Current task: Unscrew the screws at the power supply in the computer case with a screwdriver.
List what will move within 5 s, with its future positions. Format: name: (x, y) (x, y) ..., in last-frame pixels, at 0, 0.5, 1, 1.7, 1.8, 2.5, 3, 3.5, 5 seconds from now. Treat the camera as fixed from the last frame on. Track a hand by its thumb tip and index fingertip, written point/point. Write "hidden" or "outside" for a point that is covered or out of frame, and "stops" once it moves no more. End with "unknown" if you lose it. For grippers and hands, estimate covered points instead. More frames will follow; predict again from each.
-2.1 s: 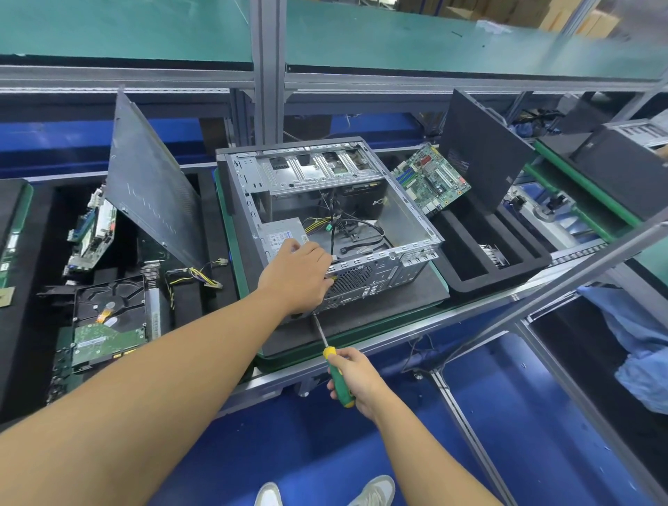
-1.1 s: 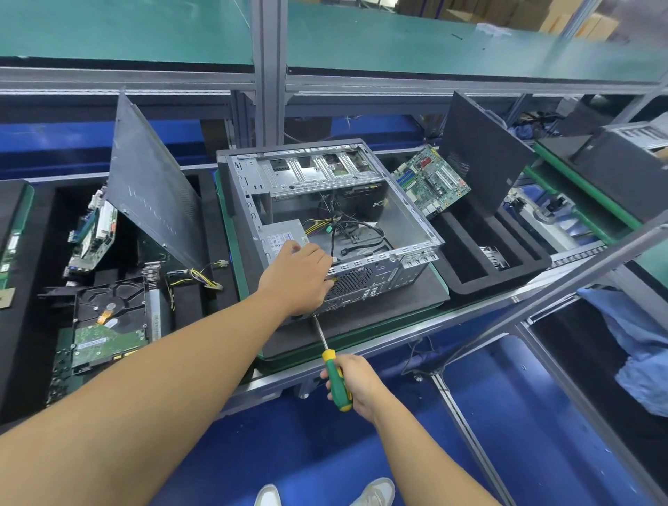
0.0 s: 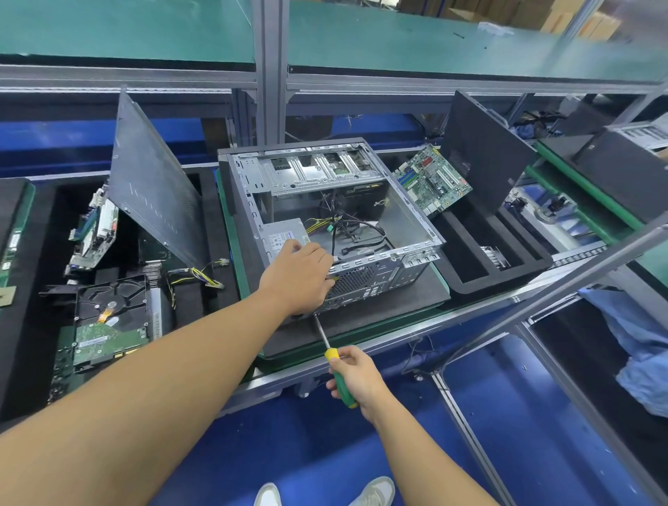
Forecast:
green and yellow screwdriver: (334, 359) (331, 360) (333, 359) (337, 359) (335, 357) (340, 362) (385, 342) (454, 291) (452, 206)
left hand: (334, 277)/(322, 266) (334, 276)/(323, 264) (334, 277)/(323, 265) (330, 335)/(331, 334) (308, 331)/(315, 337) (320, 316)/(318, 320) (348, 323)/(353, 322) (439, 280)/(444, 280) (357, 212)/(358, 215)
right hand: (332, 360)/(331, 358) (335, 365)/(323, 368) (331, 358)/(331, 358) (329, 361)/(334, 352) (329, 361)/(333, 351) (335, 366)/(338, 353) (371, 342)/(371, 342) (437, 281)/(432, 285) (442, 206)/(439, 217)

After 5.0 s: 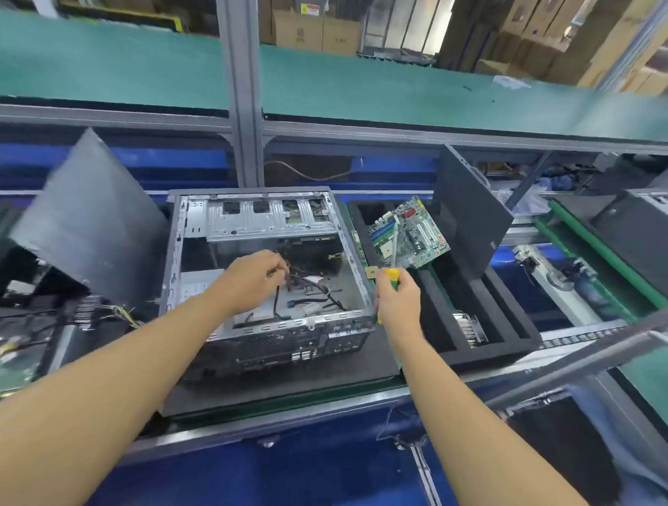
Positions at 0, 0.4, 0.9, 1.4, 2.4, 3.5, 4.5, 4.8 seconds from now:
green and yellow screwdriver: (392, 274) (332, 295) (275, 343) (224, 389) (182, 420) (179, 424) (168, 428) (178, 423)
left hand: (282, 270)/(287, 273) (211, 319)/(227, 289) (194, 358)/(223, 295) (191, 354)/(216, 301) (192, 351)/(221, 312) (188, 349)/(222, 311) stops
right hand: (381, 273)/(378, 285) (321, 292)/(320, 302) (270, 341)/(263, 337) (218, 379)/(212, 364) (177, 412)/(174, 388) (174, 415)/(154, 423) (172, 420)/(135, 445) (166, 420)/(168, 437)

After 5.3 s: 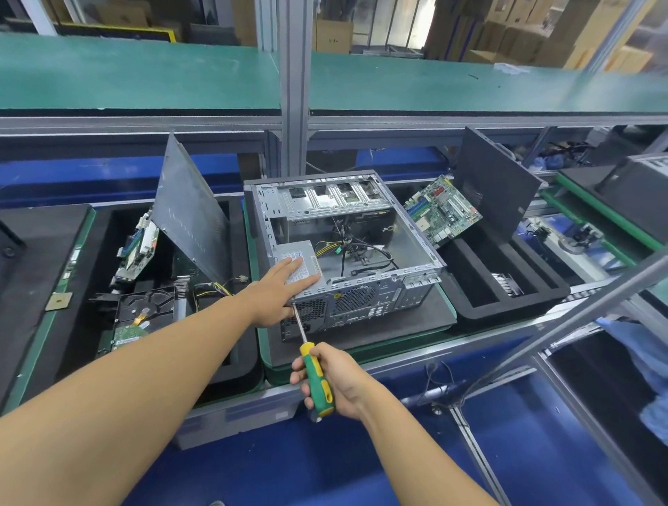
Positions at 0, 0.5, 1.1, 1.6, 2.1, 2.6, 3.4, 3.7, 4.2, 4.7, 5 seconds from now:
right hand: (307, 352)/(293, 370) (306, 346)/(299, 363) (303, 348)/(306, 360) (306, 350)/(309, 361) (312, 355)/(291, 370) (308, 349)/(297, 362) (314, 355)/(293, 364) (306, 357)/(307, 358) (306, 357)/(297, 364) (311, 353)/(294, 365) (297, 360)/(300, 362)

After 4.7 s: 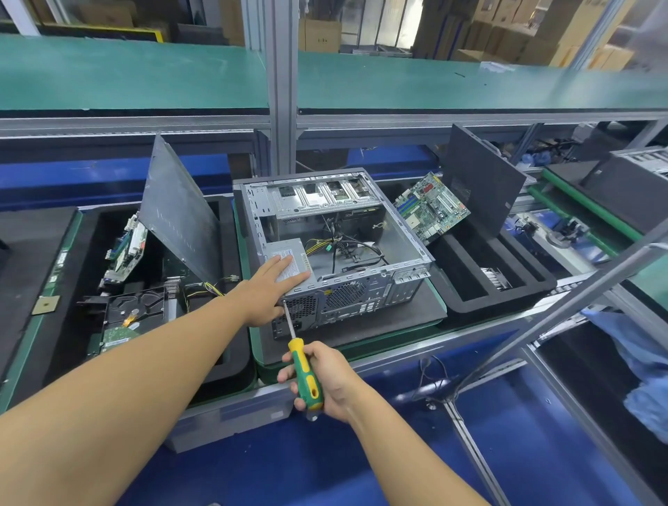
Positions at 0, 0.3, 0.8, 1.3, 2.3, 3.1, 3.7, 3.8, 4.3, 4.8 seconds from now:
left hand: (279, 304)/(306, 267) (278, 304)/(305, 267) (279, 305)/(306, 268) (279, 304)/(306, 268) (278, 302)/(307, 266) (278, 312)/(303, 272) (271, 292)/(272, 317) (288, 295)/(286, 323) (298, 317)/(298, 327) (295, 309)/(295, 318)
right hand: (301, 349)/(285, 361) (288, 357)/(291, 359) (304, 353)/(287, 359) (299, 353)/(293, 356) (300, 351)/(294, 359) (302, 352)/(303, 353) (300, 352)/(304, 358) (300, 351)/(303, 356) (300, 349)/(287, 363) (300, 354)/(299, 355)

